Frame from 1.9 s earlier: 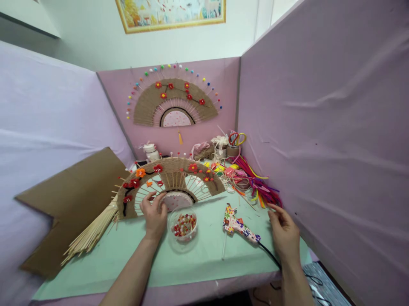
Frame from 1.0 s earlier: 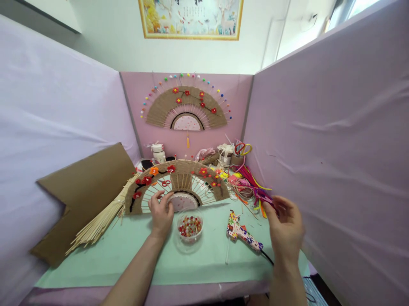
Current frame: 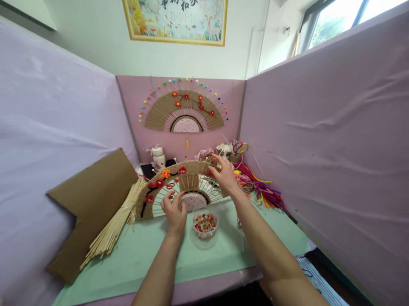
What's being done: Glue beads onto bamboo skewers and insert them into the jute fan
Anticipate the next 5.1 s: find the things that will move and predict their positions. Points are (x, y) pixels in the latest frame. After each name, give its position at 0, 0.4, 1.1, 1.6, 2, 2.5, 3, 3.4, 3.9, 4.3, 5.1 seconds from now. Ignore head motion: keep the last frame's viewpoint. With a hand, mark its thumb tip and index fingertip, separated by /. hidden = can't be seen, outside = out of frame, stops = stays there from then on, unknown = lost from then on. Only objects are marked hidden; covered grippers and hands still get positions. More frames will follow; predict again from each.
floral-patterned hot glue gun: (239, 223) (239, 223) (239, 223) (239, 223) (239, 223) (239, 223) (239, 223) (239, 223) (239, 223) (239, 223) (249, 223)
left hand: (180, 200)/(183, 193) (180, 201)/(183, 193) (180, 201)/(183, 192) (180, 201)/(183, 193) (180, 201)/(183, 193) (180, 201)/(182, 193) (178, 201)/(182, 193) (178, 203)/(182, 194) (180, 202)/(183, 194) (180, 202)/(184, 196) (182, 203)/(187, 200)
right hand: (210, 166)/(211, 155) (210, 166)/(210, 157) (211, 166)/(210, 158) (211, 166)/(210, 158) (210, 166)/(210, 156) (214, 162)/(214, 153) (263, 184)/(260, 183) (293, 204)/(288, 202) (281, 203)/(283, 210) (256, 218)/(257, 215) (254, 231)/(253, 218)

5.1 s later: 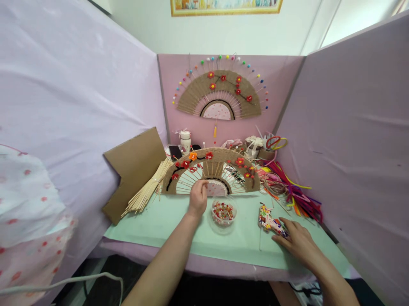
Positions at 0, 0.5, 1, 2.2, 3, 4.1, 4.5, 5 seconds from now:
floral-patterned hot glue gun: (271, 223) (271, 218) (279, 212) (296, 204) (298, 205) (293, 204) (305, 209) (299, 209)
left hand: (203, 185)/(208, 184) (207, 186)/(211, 185) (213, 184)/(212, 177) (226, 202)/(223, 205) (225, 204)/(229, 203) (227, 207)/(230, 210) (226, 204)/(229, 208) (224, 202)/(226, 204)
right hand: (275, 232)/(276, 219) (270, 226)/(272, 214) (278, 225)/(277, 216) (283, 223)/(277, 220) stops

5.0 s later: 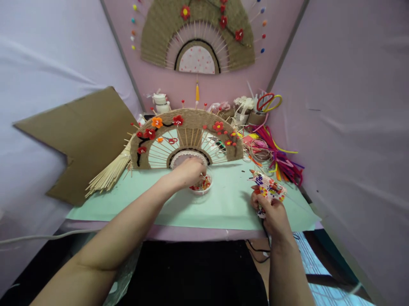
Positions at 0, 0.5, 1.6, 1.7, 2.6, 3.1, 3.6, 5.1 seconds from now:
floral-patterned hot glue gun: (267, 188) (268, 190) (269, 191) (267, 191) (247, 182) (214, 182) (208, 184) (210, 186)
small bead: hidden hidden hidden hidden (189, 166) (182, 166) (180, 164) (185, 168)
left hand: (199, 175)/(203, 177) (194, 183)/(194, 190) (203, 178)/(203, 180) (204, 177)/(204, 177) (191, 165)/(189, 164) (181, 162)/(183, 161) (178, 162)/(180, 161) (183, 168)/(186, 168)
right hand: (256, 192)/(253, 188) (256, 194)/(254, 190) (256, 196)/(253, 192) (255, 195)/(252, 192) (232, 190)/(232, 183) (201, 189)/(203, 186) (199, 194)/(197, 193) (201, 197)/(200, 191)

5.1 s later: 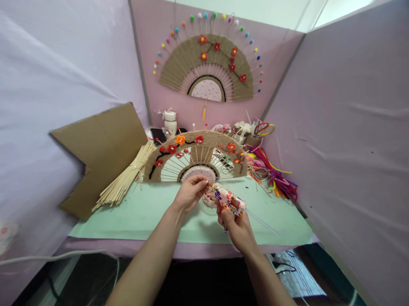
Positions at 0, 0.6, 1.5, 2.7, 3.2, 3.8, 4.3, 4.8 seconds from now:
floral-patterned hot glue gun: (227, 200) (229, 202) (231, 202) (232, 202) (230, 201) (266, 202) (269, 200) (268, 199)
small bead: (208, 182) (210, 183) (211, 183) (211, 184) (210, 183) (164, 163) (144, 145) (147, 147)
left hand: (209, 182)/(207, 182) (212, 183)/(209, 183) (213, 184)/(210, 183) (212, 184)/(210, 183) (212, 184)/(210, 183) (166, 163)/(165, 163) (144, 146)/(144, 146) (146, 147)/(146, 147)
right hand: (221, 210)/(215, 205) (223, 208)/(216, 210) (223, 208)/(218, 213) (225, 207)/(219, 209) (225, 208)/(219, 210) (256, 203)/(249, 202) (262, 198)/(257, 203) (257, 196)/(257, 203)

